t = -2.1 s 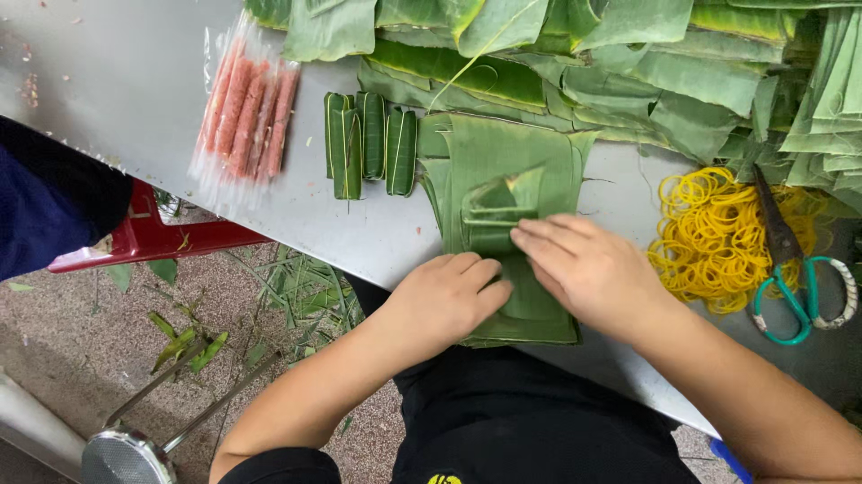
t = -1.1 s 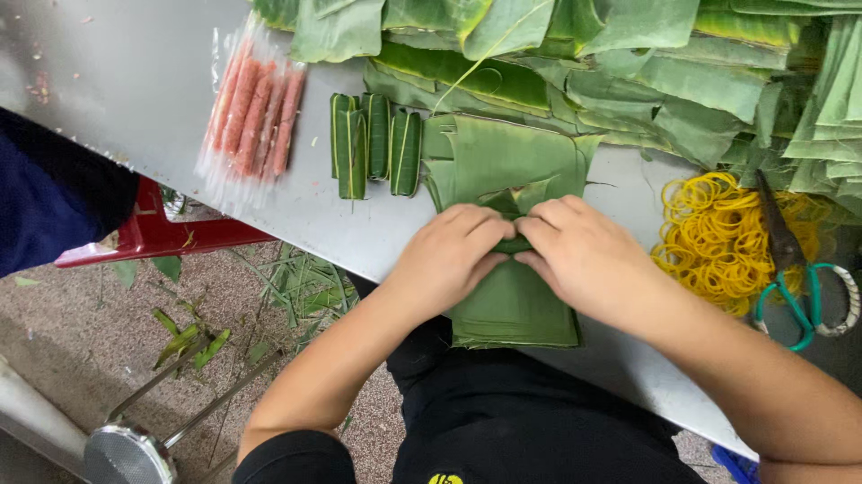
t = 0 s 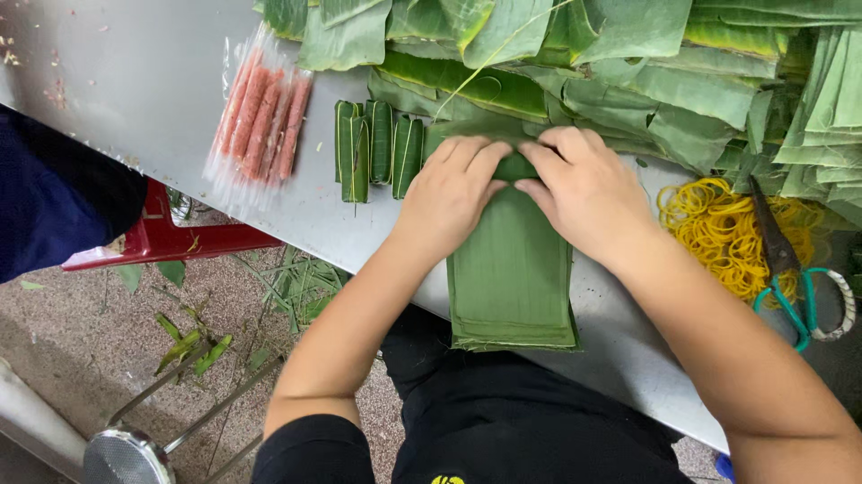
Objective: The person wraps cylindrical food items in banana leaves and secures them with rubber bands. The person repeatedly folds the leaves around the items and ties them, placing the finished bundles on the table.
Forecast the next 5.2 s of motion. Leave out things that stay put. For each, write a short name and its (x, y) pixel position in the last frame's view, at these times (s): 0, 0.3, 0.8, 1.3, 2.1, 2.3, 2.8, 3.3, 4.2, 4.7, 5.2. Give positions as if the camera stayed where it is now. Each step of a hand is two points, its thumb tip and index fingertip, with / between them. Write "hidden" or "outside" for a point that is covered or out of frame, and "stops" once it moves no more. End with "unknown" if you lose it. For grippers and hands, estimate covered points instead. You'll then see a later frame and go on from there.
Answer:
rolled banana leaf bundle: (515, 165) (505, 241) (506, 276) (528, 295) (538, 335) (533, 335) (541, 314) (560, 336) (513, 299) (507, 280) (484, 290)
yellow rubber band: hidden hidden hidden hidden hidden hidden hidden hidden (547, 291) (505, 282) (540, 288)
left hand: (505, 189)/(502, 144) (514, 264)/(511, 210) (515, 293)/(515, 238) (519, 365)/(518, 226) (521, 335)/(551, 267) (509, 334)/(563, 279) (536, 381)/(538, 258) (551, 364)/(562, 293) (498, 380)/(538, 245) (510, 344)/(492, 215) (519, 314)/(436, 235)
right hand: (525, 192)/(524, 148) (547, 235)/(534, 178) (525, 336)/(508, 277) (544, 355)/(532, 284) (522, 338)/(518, 309) (523, 332)/(517, 319) (580, 286)/(563, 246) (572, 299)/(552, 296) (569, 293)/(569, 294) (532, 355)/(538, 351) (636, 288)/(563, 288)

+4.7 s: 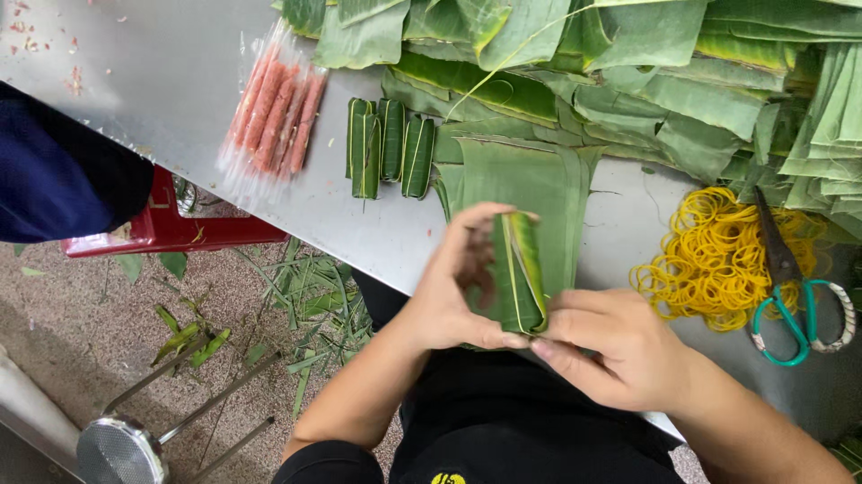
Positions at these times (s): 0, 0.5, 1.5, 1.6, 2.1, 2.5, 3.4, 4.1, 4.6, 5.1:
rolled banana leaf bundle: (520, 273) (497, 281) (509, 327) (496, 325) (394, 153) stops
large pale banana leaf piece: hidden hidden hidden hidden (734, 11) (532, 130) (394, 144) (380, 144) (353, 177) (366, 154)
yellow rubber band: (516, 276) (553, 282) (540, 329) (489, 323) (404, 155) hidden hidden hidden hidden hidden
left hand: (519, 338)/(504, 208) (529, 309)/(449, 225) (496, 393)/(527, 261) (483, 374)/(510, 245) (403, 212)/(404, 156) (478, 168)/(490, 148) (434, 194)/(422, 166) (415, 210)/(440, 175) (373, 187)/(401, 168) (378, 179)/(394, 159)
right hand: (540, 350)/(546, 346) (650, 285)/(575, 283) (558, 276)/(527, 288) (565, 240)/(539, 261) (693, 38)/(680, 70) (562, 224)/(549, 217) (553, 241)/(531, 257) (523, 269)/(518, 294) (557, 272)/(564, 306) unknown

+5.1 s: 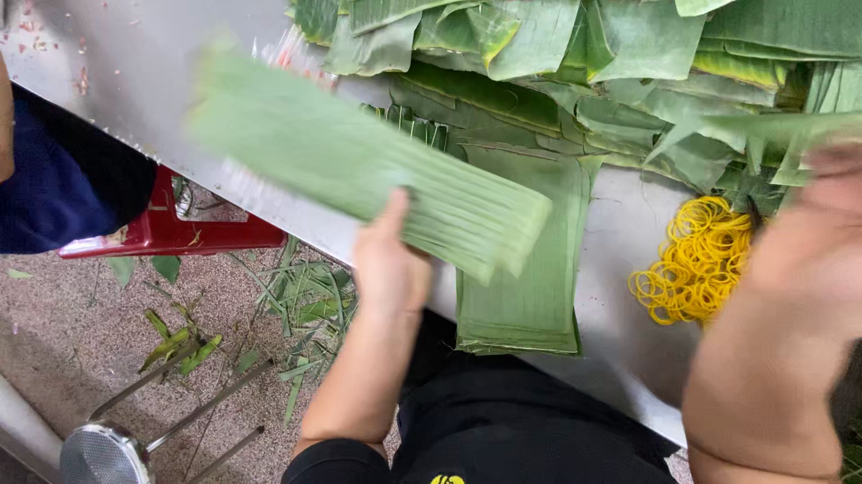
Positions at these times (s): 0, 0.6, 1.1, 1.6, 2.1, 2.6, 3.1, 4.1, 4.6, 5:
large pale banana leaf piece: (370, 164) (507, 210) (383, 200) (258, 218) (324, 192) (386, 178) (402, 189) (510, 158) (551, 291) (561, 315)
narrow dark banana leaf strip: hidden (588, 250) (439, 159) (361, 248) (391, 220) (391, 206) (392, 192) (485, 222) hidden hidden
left hand: (382, 188)/(397, 169) (518, 282)/(533, 248) (444, 251)/(456, 219) (323, 210)/(349, 201) (338, 193)/(360, 182) (385, 169)/(407, 152) (410, 176)/(433, 164) (492, 245)/(494, 214) (550, 261)/(557, 259) (551, 324)/(549, 305)

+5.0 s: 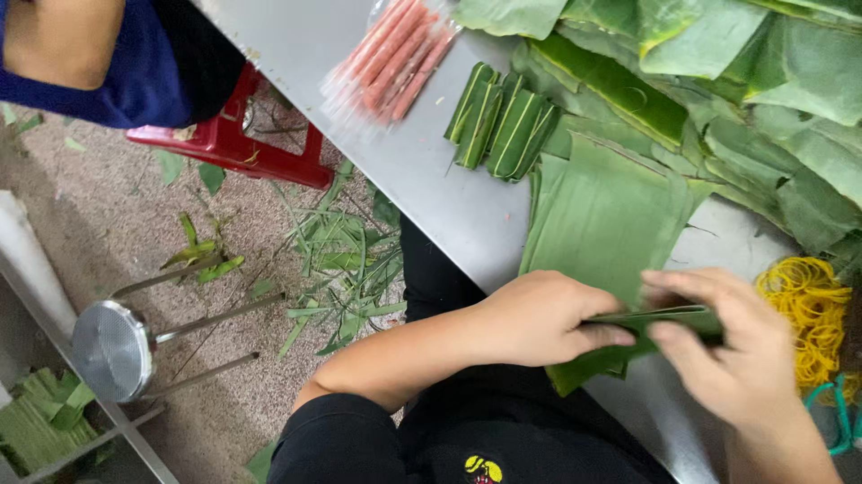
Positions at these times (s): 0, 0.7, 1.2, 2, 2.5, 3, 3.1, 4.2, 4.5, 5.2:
large pale banana leaf piece: (626, 336) (593, 246) (600, 252) (594, 252) (589, 255) (600, 230) (609, 210) (588, 261) (588, 256) hidden
banana leaf wrapper bundle: (599, 229) (599, 229) (599, 229) (599, 229) (599, 229) (599, 229) (599, 229) (612, 246) (607, 245) (619, 195)
pink sausage in plastic sleeve: (423, 77) (439, 90) (569, 277) (590, 278) hidden hidden hidden hidden hidden hidden
left hand: (622, 342)/(619, 323) (428, 107)/(413, 83) (541, 254)/(563, 255) (562, 321)/(578, 282) (566, 293)/(569, 270) (583, 252)/(587, 233) (589, 233)/(596, 215) (582, 254)/(585, 241) (581, 269)/(581, 246) (589, 217)/(596, 174)
right hand: (678, 317)/(673, 303) (554, 324)/(551, 282) (610, 302)/(599, 307) (598, 329)/(602, 289) (597, 301)/(604, 273) (605, 256)/(613, 230) (608, 246)/(613, 221) (591, 295)/(600, 263) (594, 278)/(599, 248) (612, 223)/(618, 187)

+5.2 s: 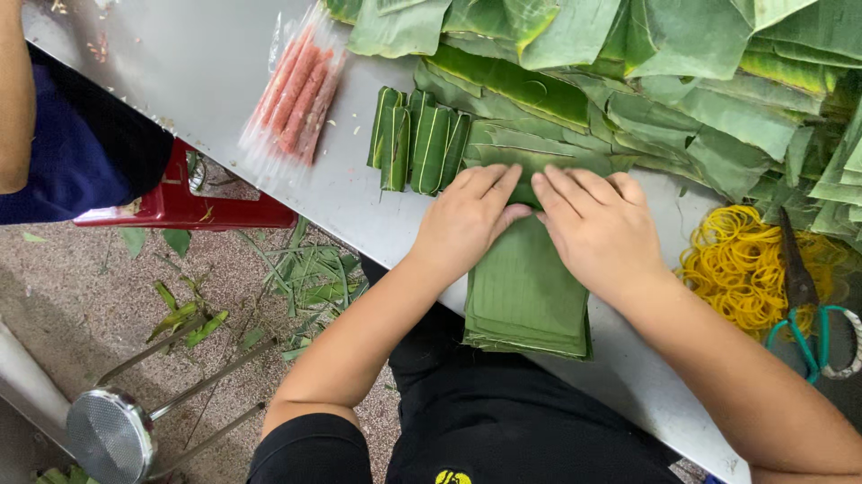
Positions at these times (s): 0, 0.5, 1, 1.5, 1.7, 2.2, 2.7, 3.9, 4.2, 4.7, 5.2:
banana leaf wrapper bundle: (525, 191) (529, 265) (527, 266) (540, 284) (543, 313) (549, 330) (561, 315) (550, 308) (570, 327) (541, 281) (547, 324)
yellow rubber band: hidden hidden hidden hidden hidden hidden hidden hidden (587, 277) (533, 267) (571, 281)
left hand: (520, 210)/(514, 169) (532, 283)/(533, 237) (530, 298)/(533, 236) (536, 339)/(537, 253) (542, 320)/(545, 265) (529, 316)/(577, 318) (538, 354)/(579, 270) (547, 378)/(567, 253) (549, 378)/(557, 271) (541, 306)/(548, 228) (556, 353)/(530, 304)
right hand: (541, 212)/(536, 178) (562, 254)/(540, 215) (538, 336)/(538, 283) (554, 330)/(541, 276) (542, 337)/(534, 277) (534, 336)/(536, 307) (582, 292)/(564, 276) (596, 295)/(595, 288) (610, 308)/(581, 300) (544, 338)/(554, 320) (570, 293)/(553, 241)

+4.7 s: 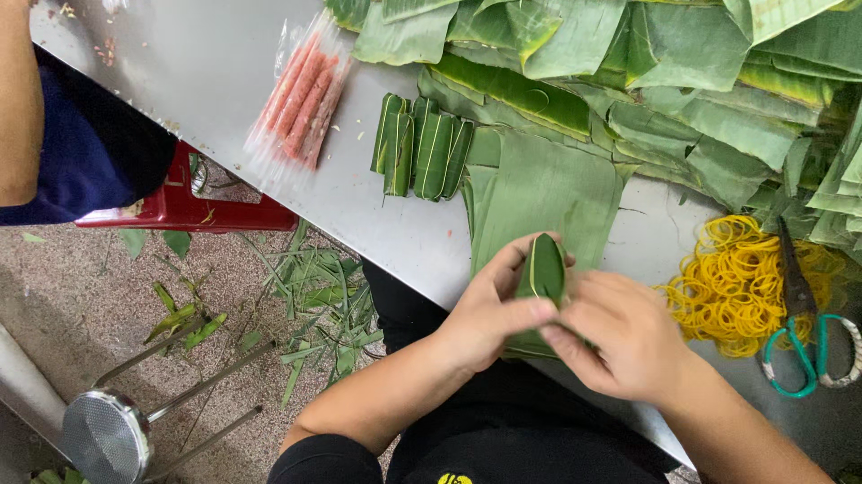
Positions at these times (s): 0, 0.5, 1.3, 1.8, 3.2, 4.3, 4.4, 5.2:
banana leaf wrapper bundle: (543, 282) (550, 324) (522, 330) (402, 156) (408, 165) stops
green banana leaf piece: hidden hidden hidden (773, 18) (527, 353) (650, 174) (567, 194) (557, 222)
pink sausage in plastic sleeve: hidden hidden hidden hidden (308, 102) (308, 102) (308, 102) (512, 265)
yellow rubber band: (535, 269) (573, 282) (547, 337) hidden (410, 164) stops
left hand: (544, 307)/(550, 231) (558, 354)/(533, 305) (503, 388)/(549, 278) (413, 210)/(400, 147) (565, 314)/(562, 294) (300, 235)/(276, 256) (298, 197)/(271, 210) (494, 263)/(509, 240)
right hand: (546, 339)/(556, 321) (572, 295)/(554, 244) (570, 294)/(550, 314) (765, 71)/(776, 20) (560, 297)/(581, 283) (630, 269)/(627, 235) (566, 284)/(546, 249) (552, 296)/(543, 269)

